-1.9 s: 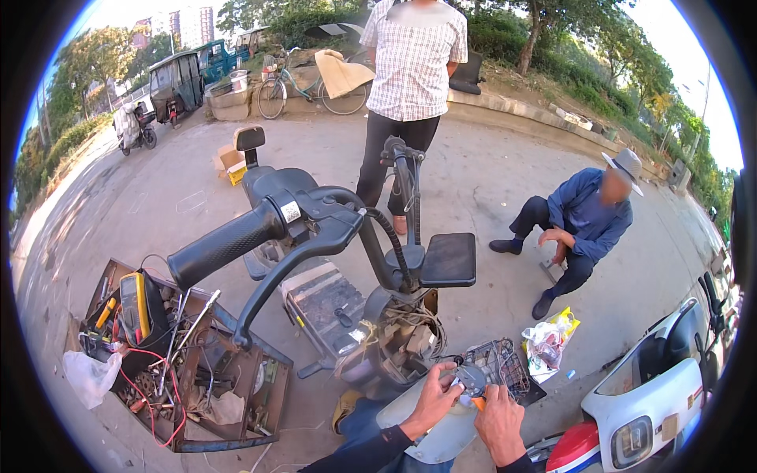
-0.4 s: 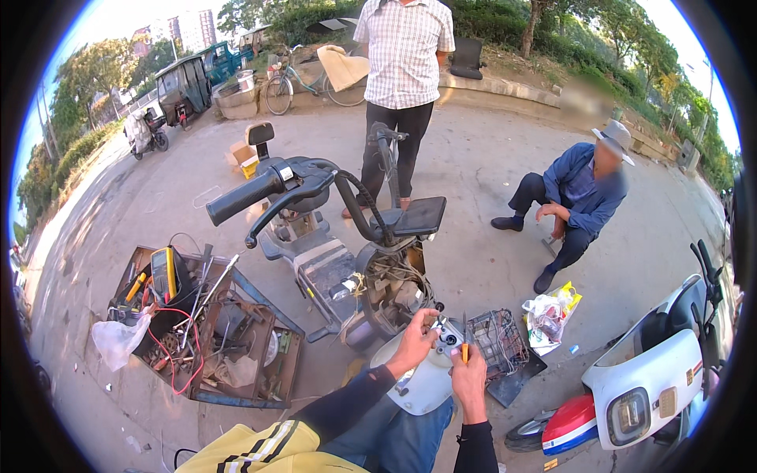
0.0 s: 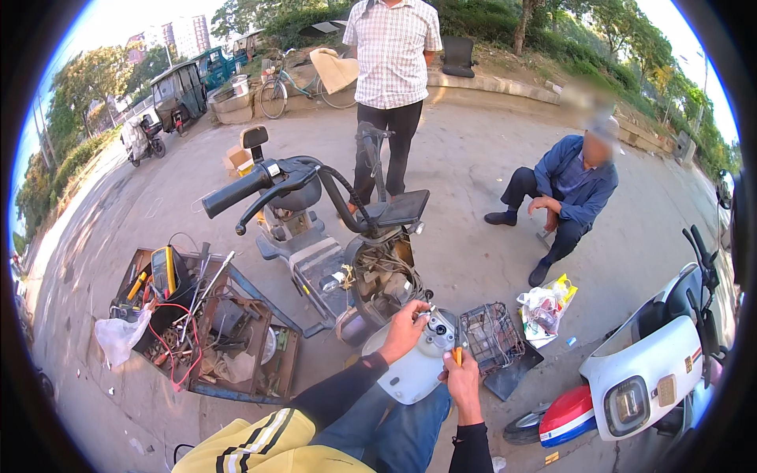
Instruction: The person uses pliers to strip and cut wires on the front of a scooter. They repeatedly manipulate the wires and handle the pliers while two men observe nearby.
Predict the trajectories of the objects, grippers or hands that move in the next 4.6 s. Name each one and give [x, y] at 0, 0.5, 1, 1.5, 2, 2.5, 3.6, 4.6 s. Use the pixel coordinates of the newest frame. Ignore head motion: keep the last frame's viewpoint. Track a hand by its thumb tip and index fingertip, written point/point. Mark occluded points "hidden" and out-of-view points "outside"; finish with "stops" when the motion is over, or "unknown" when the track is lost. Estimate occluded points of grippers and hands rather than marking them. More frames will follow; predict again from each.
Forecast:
orange-handled pliers: [458, 350] [452, 347] [448, 324] [453, 316] [463, 313] [466, 313] [455, 312] [451, 321]
flat silver wrench: hidden [425, 310] [427, 300] [430, 293] [400, 341] [419, 334] [416, 334] [419, 328]
white scooter front panel: [415, 364] [417, 356] [419, 347] [421, 337] [427, 338] [428, 335] [426, 335] [421, 332]
left hand: [427, 317]/[427, 307] [424, 318]/[426, 303] [428, 306]/[427, 292] [431, 297]/[429, 284] [432, 289]/[436, 286] [441, 288]/[446, 289] [435, 279]/[443, 285] [430, 280]/[439, 283]
right hand: [447, 354]/[447, 357] [449, 356]/[458, 350] [457, 331]/[464, 326] [465, 324]/[469, 321] [477, 309]/[482, 309] [479, 312]/[483, 311] [445, 323]/[446, 331] [458, 326]/[463, 316]

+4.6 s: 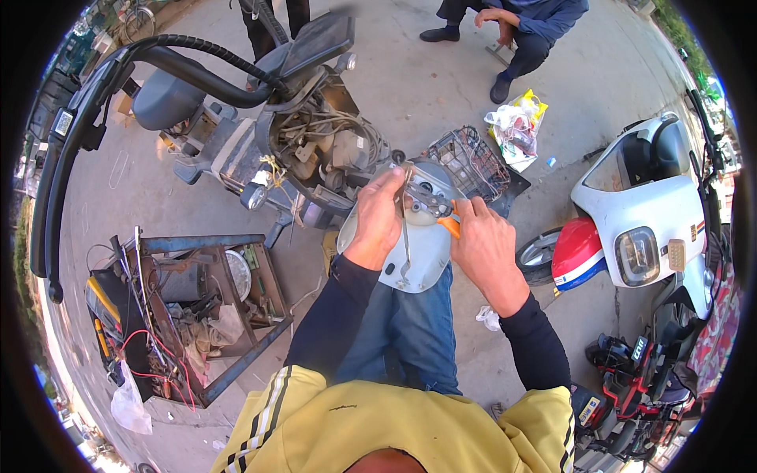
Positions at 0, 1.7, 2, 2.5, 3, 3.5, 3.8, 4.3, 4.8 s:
orange-handled pliers: [445, 219] [442, 219] [440, 216] [438, 214] [446, 293] [420, 327] [438, 334] [434, 348] [470, 337]
flat silver wrench: [406, 239] [411, 233] [403, 238] [378, 254] [372, 324] [382, 327] [405, 328] [392, 330] [250, 339]
left hand: [398, 169]/[410, 169] [400, 162]/[416, 167] [398, 162]/[415, 170] [373, 191]/[389, 199] [342, 248]/[362, 256] [352, 266]/[374, 272] [400, 307]/[412, 301] [402, 331]/[413, 325] [264, 325]/[274, 311]
right hand: [458, 224]/[460, 208] [432, 231]/[432, 241] [432, 224]/[434, 231] [432, 222]/[442, 210] [426, 298]/[437, 280] [402, 342]/[405, 326] [411, 343]/[420, 329] [411, 353]/[422, 335] [449, 343]/[455, 324]

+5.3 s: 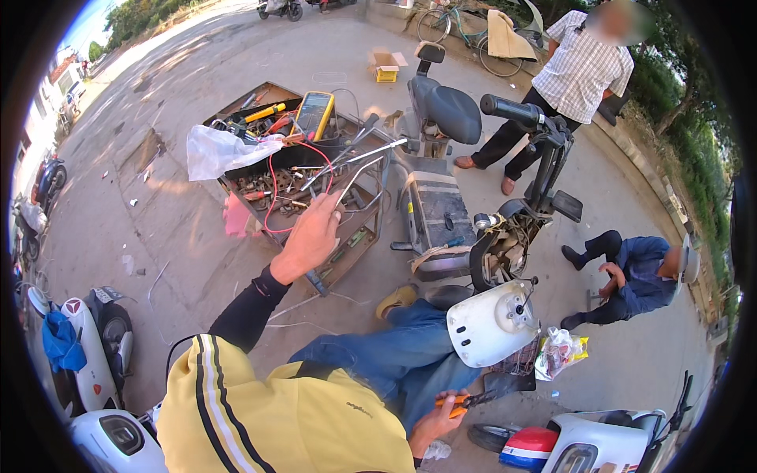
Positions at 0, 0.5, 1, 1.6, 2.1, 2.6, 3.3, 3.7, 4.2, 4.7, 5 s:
orange-handled pliers: [459, 402] [456, 400] [463, 402] [467, 414] [470, 417] [469, 410] [466, 413] [466, 424] [469, 428] [466, 425] [470, 419]
flat silver wrench: [335, 203] [289, 184] [294, 193] stops
left hand: [336, 216]/[343, 193] [274, 199]/[275, 189] [282, 189]/[289, 183] [366, 266]/[377, 263] [427, 357]/[439, 340] [465, 323]/[453, 303] [459, 309]/[460, 305] [463, 310]/[461, 305] [439, 321]/[436, 315] [374, 350]/[379, 342] [369, 349]/[373, 343]
right hand: [450, 397]/[462, 390] [447, 394]/[458, 387] [454, 395]/[463, 390] [479, 417]/[476, 405] [483, 423]/[481, 409] [481, 414]/[479, 401] [479, 419]/[477, 405] [478, 428]/[477, 415] [480, 431]/[480, 420] [479, 429]/[479, 418] [481, 425]/[482, 413]

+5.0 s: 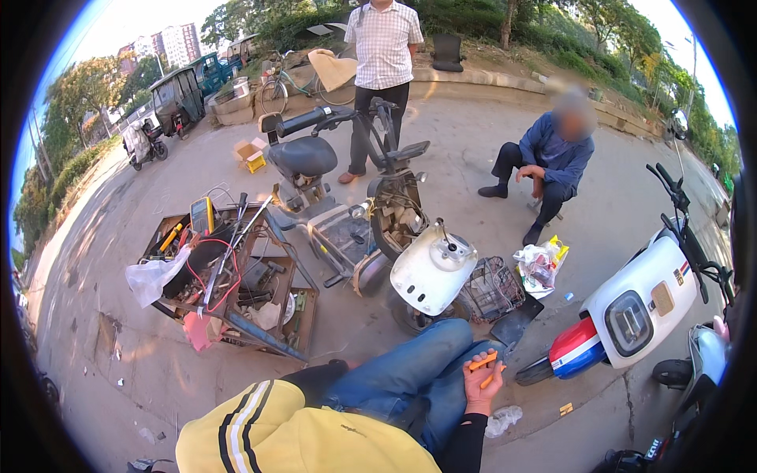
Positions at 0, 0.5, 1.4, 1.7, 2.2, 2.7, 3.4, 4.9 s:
orange-handled pliers: [486, 365] [495, 388] [516, 353] [514, 359] [504, 373] [513, 384] [527, 319] [451, 237]
left hand: [368, 378]/[370, 372] [364, 397]/[367, 394] [377, 379]/[374, 383] [385, 366]/[384, 371] [392, 357]/[395, 360] [384, 340]/[384, 346] [327, 376]/[328, 385] [437, 229]/[439, 225]
right hand: [501, 362]/[493, 353] [510, 388]/[502, 377] [526, 354]/[514, 348] [523, 361]/[515, 352] [516, 372]/[512, 363] [527, 382]/[525, 371] [534, 317]/[529, 305] [439, 241]/[450, 235]

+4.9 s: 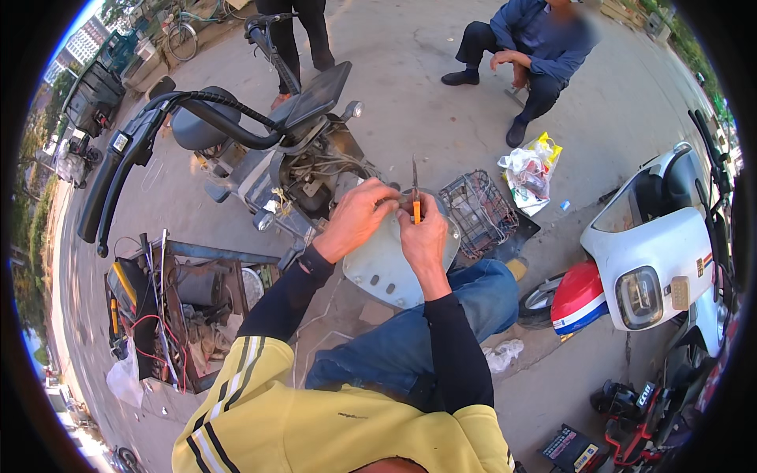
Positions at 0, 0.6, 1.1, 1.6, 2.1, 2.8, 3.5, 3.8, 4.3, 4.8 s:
orange-handled pliers: [416, 201] [418, 205] [418, 207] [415, 215] [413, 201] [414, 206] [416, 202] [440, 213] [449, 225] [453, 222]
left hand: [392, 204]/[394, 195] [399, 200]/[393, 195] [395, 199]/[392, 200] [401, 209]/[404, 209] [404, 212]/[404, 209] [407, 212]/[407, 209] [411, 211]/[410, 207] [402, 211]/[409, 209] stops
right hand: [399, 211]/[414, 196] [402, 209]/[412, 198] [402, 211]/[412, 200] [410, 219]/[414, 198] [411, 207]/[413, 189] [413, 210]/[413, 190] [418, 211]/[419, 187] [451, 213]/[446, 184] [463, 220]/[456, 201] [462, 226]/[457, 213]

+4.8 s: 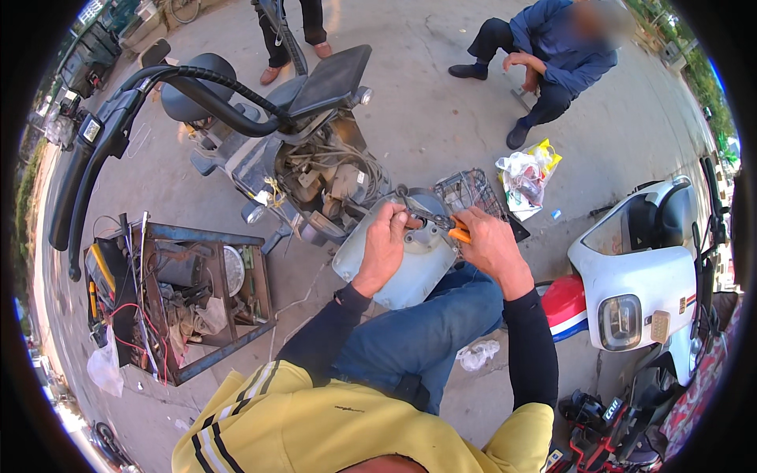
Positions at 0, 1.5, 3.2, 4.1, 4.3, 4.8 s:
orange-handled pliers: [453, 229] [463, 219] [449, 206] stops
left hand: [403, 213]/[407, 213] [411, 214]/[412, 223] [430, 211]/[418, 224] [432, 207]/[420, 220] [434, 203]/[415, 222] [435, 196]/[411, 218]
right hand: [462, 236]/[458, 221] [480, 218]/[479, 207] [467, 199]/[470, 197] stops

